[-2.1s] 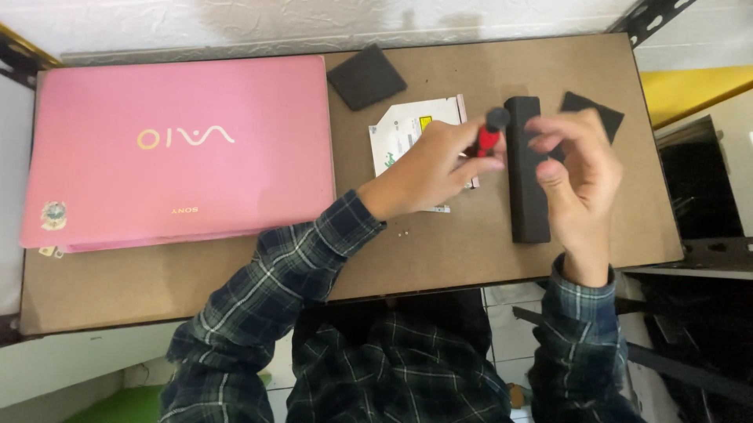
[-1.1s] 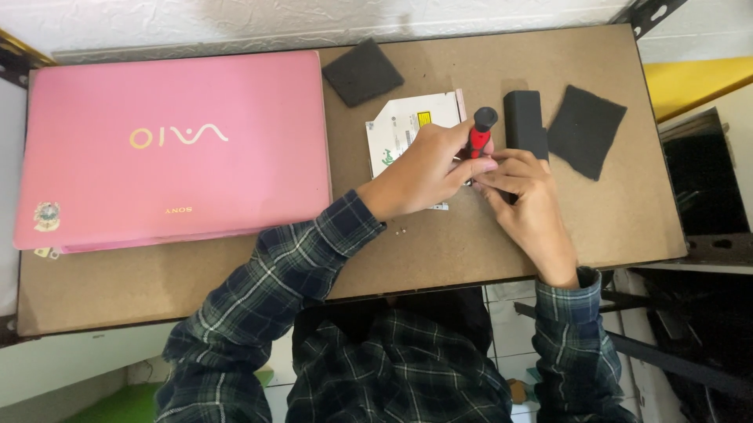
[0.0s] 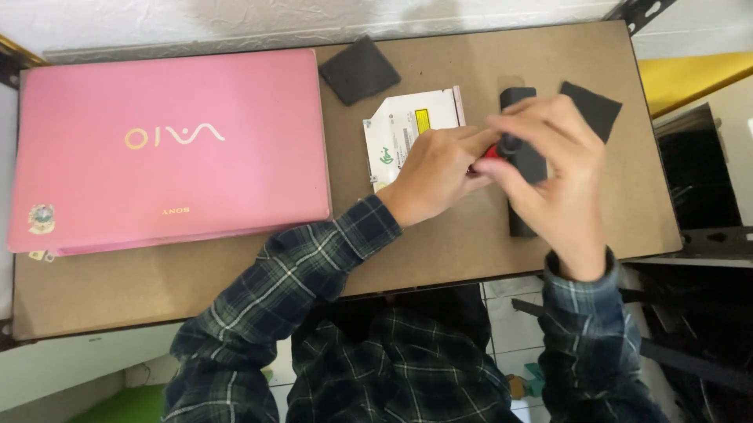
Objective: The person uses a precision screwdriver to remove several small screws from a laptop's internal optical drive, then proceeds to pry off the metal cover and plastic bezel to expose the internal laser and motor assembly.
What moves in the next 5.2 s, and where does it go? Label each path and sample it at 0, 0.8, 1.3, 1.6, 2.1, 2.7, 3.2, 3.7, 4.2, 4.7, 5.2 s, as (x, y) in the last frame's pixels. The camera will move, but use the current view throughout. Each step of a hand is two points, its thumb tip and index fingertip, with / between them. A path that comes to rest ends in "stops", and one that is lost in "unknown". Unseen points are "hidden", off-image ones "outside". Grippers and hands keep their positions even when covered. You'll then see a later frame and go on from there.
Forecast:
red and black precision screwdriver: (491, 154) (496, 146) (499, 144) (503, 140) (498, 130) (460, 137) (461, 145) (459, 143) (482, 157) (483, 155) (493, 155)
left hand: (497, 168)/(505, 138) (502, 161)/(517, 147) (498, 183)/(517, 151) (514, 175)/(508, 146) (499, 151)/(506, 141) (470, 151)/(476, 128) (469, 161)/(472, 137) (468, 159)/(471, 136) (486, 177)/(484, 149) (487, 172)/(489, 147) (500, 182)/(497, 129)
right hand: (477, 157)/(491, 120) (523, 134)/(486, 126) (531, 131)/(503, 90) (488, 140)/(490, 120) (536, 136)/(526, 89) (465, 191)/(460, 182) (467, 191)/(462, 184) (469, 191)/(462, 182) (467, 190)/(461, 180) (497, 168)/(499, 145) (509, 139)/(481, 114)

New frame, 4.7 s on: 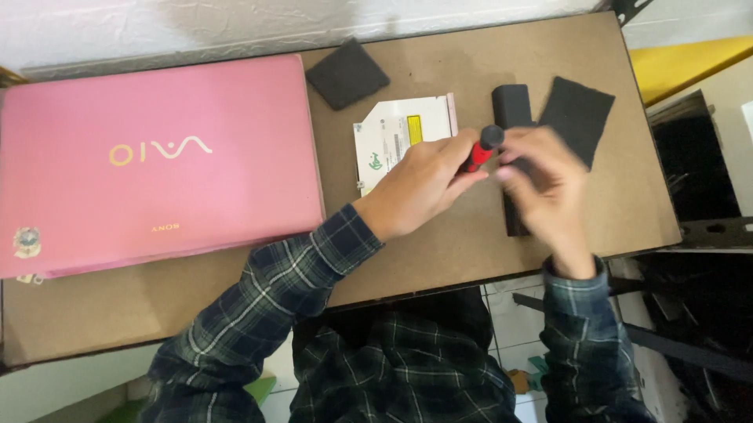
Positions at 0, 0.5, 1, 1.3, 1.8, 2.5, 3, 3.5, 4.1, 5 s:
red and black precision screwdriver: (476, 156) (486, 157) (491, 159) (487, 158) (490, 160) (491, 153) (487, 164) (484, 171) (490, 165) (478, 167)
left hand: (481, 174)/(482, 148) (494, 182)/(490, 130) (498, 172)/(472, 171) (495, 178)/(501, 169) (496, 189)/(505, 161) (494, 182)/(488, 179) (486, 186)/(472, 189) (486, 192)/(455, 190) (485, 187)/(504, 164) (468, 190)/(484, 176)
right hand: (491, 169)/(492, 146) (501, 143)/(471, 117) (485, 144)/(492, 108) (494, 138)/(472, 111) (513, 141)/(484, 143) (489, 144)/(482, 101) (497, 153)/(481, 101) (500, 156)/(476, 118) (509, 153)/(490, 111) (487, 161)/(476, 111)

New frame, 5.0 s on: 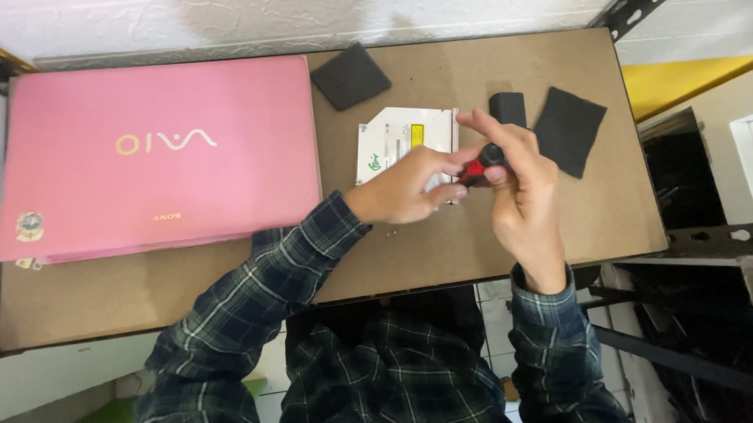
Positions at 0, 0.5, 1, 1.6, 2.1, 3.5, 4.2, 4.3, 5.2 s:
red and black precision screwdriver: (474, 169) (476, 171) (475, 169) (471, 155) (461, 140) (437, 150) (458, 171) (467, 177) (454, 176)
left hand: (464, 192)/(479, 179) (477, 194)/(492, 173) (472, 195)/(475, 188) (468, 180)/(477, 168) (469, 164)/(472, 152) (449, 168)/(451, 155) (461, 189)/(460, 170) (467, 193)/(468, 173) (468, 191)/(454, 180)
right hand: (483, 162)/(473, 114) (490, 154)/(474, 109) (486, 156)/(462, 129) (514, 161)/(505, 118) (460, 197)/(462, 196) (456, 204)/(457, 194) (457, 203)/(458, 197) stops

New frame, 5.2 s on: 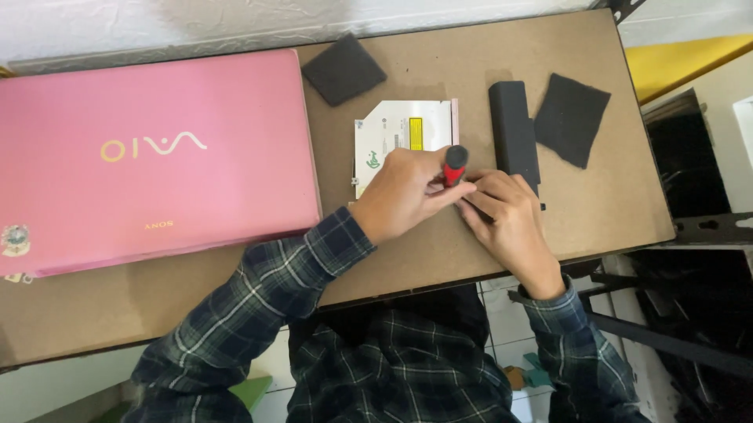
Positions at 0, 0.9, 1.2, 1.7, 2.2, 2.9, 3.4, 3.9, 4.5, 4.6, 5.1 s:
red and black precision screwdriver: (453, 173) (471, 177) (475, 169) (470, 171) (473, 158) (472, 159) (469, 164) (467, 153) (472, 154) stops
left hand: (468, 187)/(453, 177) (483, 201)/(483, 175) (463, 198)/(468, 186) (467, 200)/(470, 183) (465, 193)/(471, 183) (462, 191)/(466, 184) (465, 194)/(465, 174) (469, 194)/(468, 172) (471, 196)/(461, 179) (467, 196)/(462, 185) (479, 197)/(461, 185)
right hand: (456, 198)/(459, 196) (484, 144)/(464, 127) (500, 146)/(487, 94) (479, 159)/(468, 133) (482, 143)/(469, 121) (483, 145)/(467, 124) (473, 159)/(465, 130) (450, 158)/(450, 133) (471, 153)/(453, 128) (473, 154)/(441, 134) (463, 169)/(454, 136)

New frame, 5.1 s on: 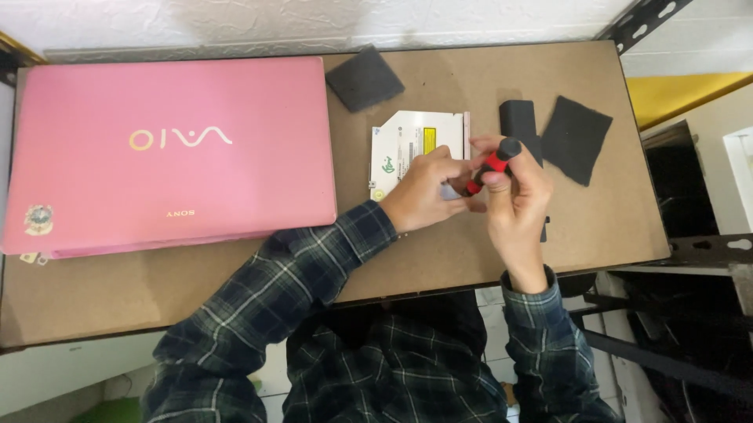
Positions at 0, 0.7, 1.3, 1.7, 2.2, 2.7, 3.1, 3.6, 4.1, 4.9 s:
red and black precision screwdriver: (488, 167) (497, 171) (488, 161) (432, 111) (428, 88) (397, 63) (391, 72) (417, 128) (430, 119) (430, 119)
silver laptop optical drive: (418, 152) (418, 152) (418, 152) (418, 152) (442, 170) (443, 168) (549, 178) (496, 215) (507, 215) (446, 157)
left hand: (492, 205)/(474, 193) (475, 202)/(475, 194) (480, 198)/(468, 184) (466, 150)/(461, 146) (463, 131)/(458, 128) (421, 108)/(420, 104) (385, 122)/(382, 102) (388, 140)/(396, 128) (463, 170)/(452, 144) (401, 145)/(403, 121)
right hand: (484, 175)/(475, 144) (511, 166)/(478, 140) (516, 163)/(498, 141) (472, 176)/(476, 164) (468, 170)/(471, 166) (472, 171)/(467, 157) (550, 168)/(560, 155) (505, 198)/(531, 204) (539, 201)/(545, 218) (482, 187)/(476, 161)

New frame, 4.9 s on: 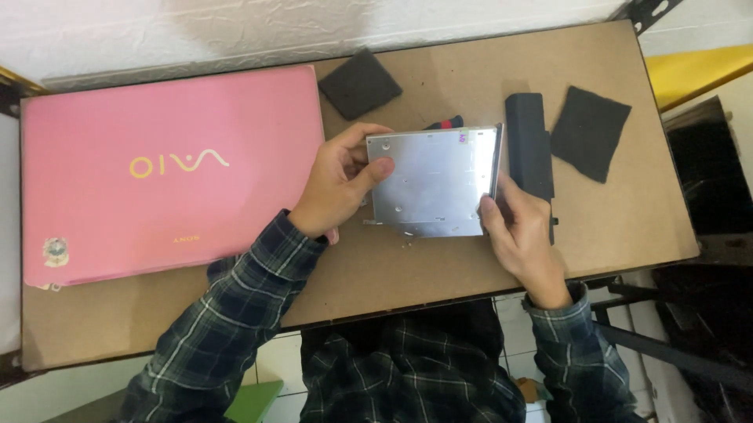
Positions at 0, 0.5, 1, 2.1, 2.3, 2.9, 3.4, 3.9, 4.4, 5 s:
silver laptop optical drive: (433, 182) (447, 197) (454, 197) (449, 216) (455, 213) (467, 203) (475, 193) (469, 181) (483, 202) (494, 213)
left hand: (394, 160)/(396, 133) (407, 187)/(408, 152) (410, 191)/(411, 171) (409, 193)/(410, 181) (425, 220)/(426, 197) (423, 208)/(426, 188) (440, 223)/(453, 214) (386, 169)/(399, 114) (428, 219)/(443, 185) (427, 221)/(457, 229)
right hand: (483, 197)/(477, 169) (500, 189)/(493, 183) (506, 203)/(503, 189) (516, 196)/(504, 204) (525, 195)/(504, 209) (487, 209)/(513, 196) (501, 186)/(503, 177) (509, 189)/(514, 149) (483, 224)/(493, 186) (500, 248)/(505, 222)

